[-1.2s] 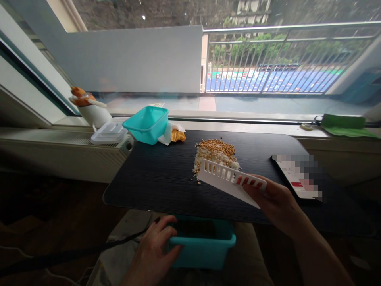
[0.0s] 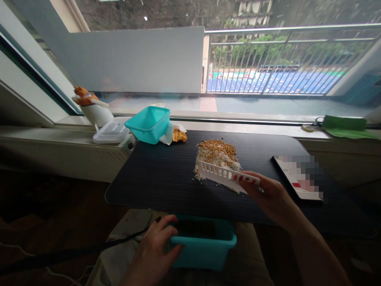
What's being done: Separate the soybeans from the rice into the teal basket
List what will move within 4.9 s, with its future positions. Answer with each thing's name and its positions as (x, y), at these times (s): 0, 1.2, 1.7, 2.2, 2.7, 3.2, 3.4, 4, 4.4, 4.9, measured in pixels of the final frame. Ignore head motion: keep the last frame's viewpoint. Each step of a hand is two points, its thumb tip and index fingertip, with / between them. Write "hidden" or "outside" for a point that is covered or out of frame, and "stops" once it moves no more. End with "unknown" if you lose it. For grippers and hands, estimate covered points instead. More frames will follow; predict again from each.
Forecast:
white slotted plastic scraper: (227, 176) (219, 193) (230, 174) (230, 176) (222, 186) (197, 206) (209, 192) (234, 176) (234, 180) (243, 221)
teal plastic basket: (201, 242) (197, 240) (198, 240) (197, 239) (197, 239) (178, 235) (189, 237) (200, 240) (200, 240) (209, 247)
left hand: (174, 241)/(177, 241) (172, 240)/(174, 241) (172, 239)/(175, 241) (173, 239)/(175, 240) (172, 239)/(174, 239) (157, 238)/(156, 239) (164, 238)/(166, 240) (174, 239)/(177, 239) (175, 239)/(178, 238) (183, 240)/(184, 244)
right hand: (239, 181)/(233, 177) (233, 197)/(225, 192) (242, 179)/(236, 175) (243, 180)/(237, 177) (237, 188)/(230, 184) (210, 206)/(204, 208) (221, 196)/(215, 192) (245, 181)/(241, 176) (245, 185)/(240, 180) (264, 223)/(253, 218)

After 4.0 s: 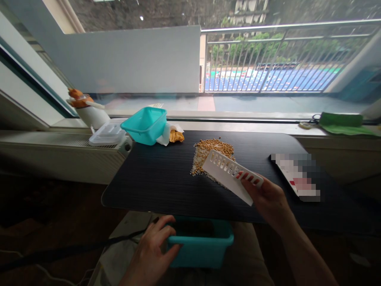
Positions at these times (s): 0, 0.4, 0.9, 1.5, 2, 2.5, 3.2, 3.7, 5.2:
white slotted plastic scraper: (232, 176) (231, 180) (240, 221) (239, 217) (203, 214) (225, 173) (232, 179) (208, 214) (211, 207)
teal plastic basket: (198, 241) (199, 242) (207, 248) (210, 248) (183, 241) (196, 244) (198, 242) (187, 240) (187, 239)
left hand: (173, 241)/(175, 241) (174, 241)/(176, 240) (181, 242)/(182, 246) (184, 243)/(185, 247) (159, 243)/(157, 248) (170, 244)/(170, 247) (172, 241)/(172, 244) (163, 240)/(161, 245) (163, 238)/(163, 242)
right hand: (242, 181)/(238, 176) (242, 185)/(237, 180) (261, 223)/(251, 219) (260, 219)/(249, 217) (218, 213)/(210, 216) (235, 178)/(230, 175) (245, 186)/(239, 182) (225, 213)/(216, 216) (226, 205)/(219, 206)

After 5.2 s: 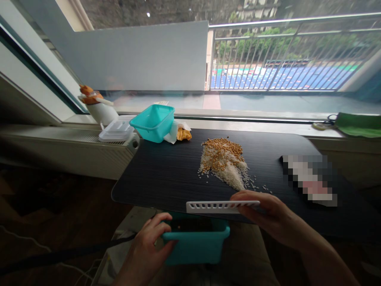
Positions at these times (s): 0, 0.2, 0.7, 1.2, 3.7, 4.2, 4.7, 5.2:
white slotted plastic scraper: (221, 207) (234, 172) (237, 176) (226, 188) (235, 166) (238, 168) (239, 170) (243, 171)
teal plastic basket: (195, 237) (201, 238) (202, 238) (203, 238) hidden hidden (209, 240) (207, 240)
left hand: (171, 235)/(171, 238) (176, 236)/(176, 238) stops
right hand: (237, 206)/(229, 207) (248, 179)/(242, 177) (251, 181)/(244, 177) (241, 194)/(234, 192) (245, 171)/(239, 172) (250, 170)/(245, 171) (250, 170)/(245, 171) (254, 172)/(249, 171)

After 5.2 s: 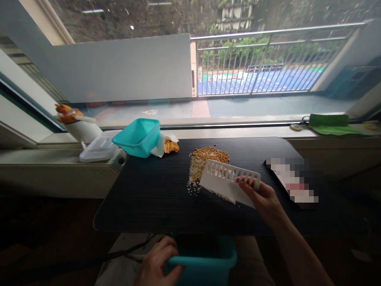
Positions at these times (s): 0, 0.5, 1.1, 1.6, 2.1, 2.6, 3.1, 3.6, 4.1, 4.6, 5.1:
white slotted plastic scraper: (230, 182) (229, 190) (202, 222) (234, 197) (231, 179) (229, 180) (235, 187) (232, 196) (287, 174) (329, 197) (334, 218)
teal plastic basket: (201, 260) (200, 261) (182, 264) (211, 266) (213, 261) (217, 262) (210, 262) (211, 265) (220, 265) (285, 279) (301, 280)
left hand: (178, 260)/(179, 269) (178, 260)/(178, 269) (161, 265)/(159, 271) (191, 260)/(188, 263) (186, 263)/(188, 269) (186, 270)/(194, 271) (181, 268)/(188, 270) (184, 268)/(188, 272) (194, 267)/(198, 274) (248, 271)/(251, 278) (263, 269)/(268, 276)
right hand: (239, 182)/(236, 181) (241, 190)/(237, 190) (218, 222)/(210, 220) (251, 201)/(242, 201) (241, 185)/(236, 184) (238, 182)/(238, 182) (246, 187)/(244, 186) (243, 198)/(239, 198) (292, 182)/(295, 183) (326, 197)/(321, 194) (353, 225)/(346, 221)

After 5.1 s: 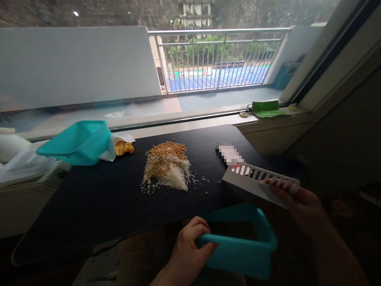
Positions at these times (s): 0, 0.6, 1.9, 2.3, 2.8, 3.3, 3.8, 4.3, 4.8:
white slotted plastic scraper: (259, 183) (241, 193) (181, 171) (180, 173) (179, 178) (185, 182) (160, 213) (165, 171) (165, 178)
teal plastic basket: (237, 240) (230, 247) (168, 254) (167, 255) (166, 255) (166, 256) (150, 261) (154, 258) (151, 258)
left hand: (211, 242)/(213, 247) (201, 250)/(204, 256) (144, 264)/(144, 270) (143, 265)/(142, 270) (141, 266)/(141, 271) (142, 265)/(142, 270) (127, 269)/(126, 275) (129, 269)/(129, 274) (127, 267)/(127, 271)
right hand: (268, 185)/(267, 183) (256, 196)/(252, 195) (189, 172)/(189, 173) (189, 173)/(188, 174) (187, 177)/(186, 178) (193, 183)/(192, 183) (170, 208)/(167, 210) (170, 173)/(171, 174) (174, 178)/(174, 178)

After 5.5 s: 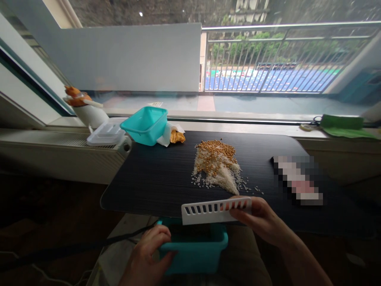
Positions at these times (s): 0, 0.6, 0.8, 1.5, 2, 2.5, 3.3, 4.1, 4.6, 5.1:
white slotted plastic scraper: (216, 211) (239, 173) (242, 176) (235, 180) (221, 210) (245, 173) (243, 175) (235, 180) (221, 192) (245, 180)
teal plastic basket: (193, 246) (203, 248) (202, 248) (200, 247) (199, 247) (205, 249) (205, 248) (200, 246) stops
left hand: (172, 247)/(172, 251) (180, 248)/(180, 254) (180, 247)/(180, 253) (180, 244)/(179, 250) (177, 247)/(178, 250) (183, 247)/(183, 253) (183, 248)/(184, 252) (179, 246)/(180, 250) stops
right hand: (230, 209)/(223, 209) (249, 176)/(245, 175) (253, 179)/(248, 178) (248, 182)/(244, 183) (236, 209)/(229, 208) (256, 177)/(251, 175) (255, 178)/(251, 178) (248, 182)/(243, 182) (232, 191)/(225, 191) (255, 187)/(250, 184)

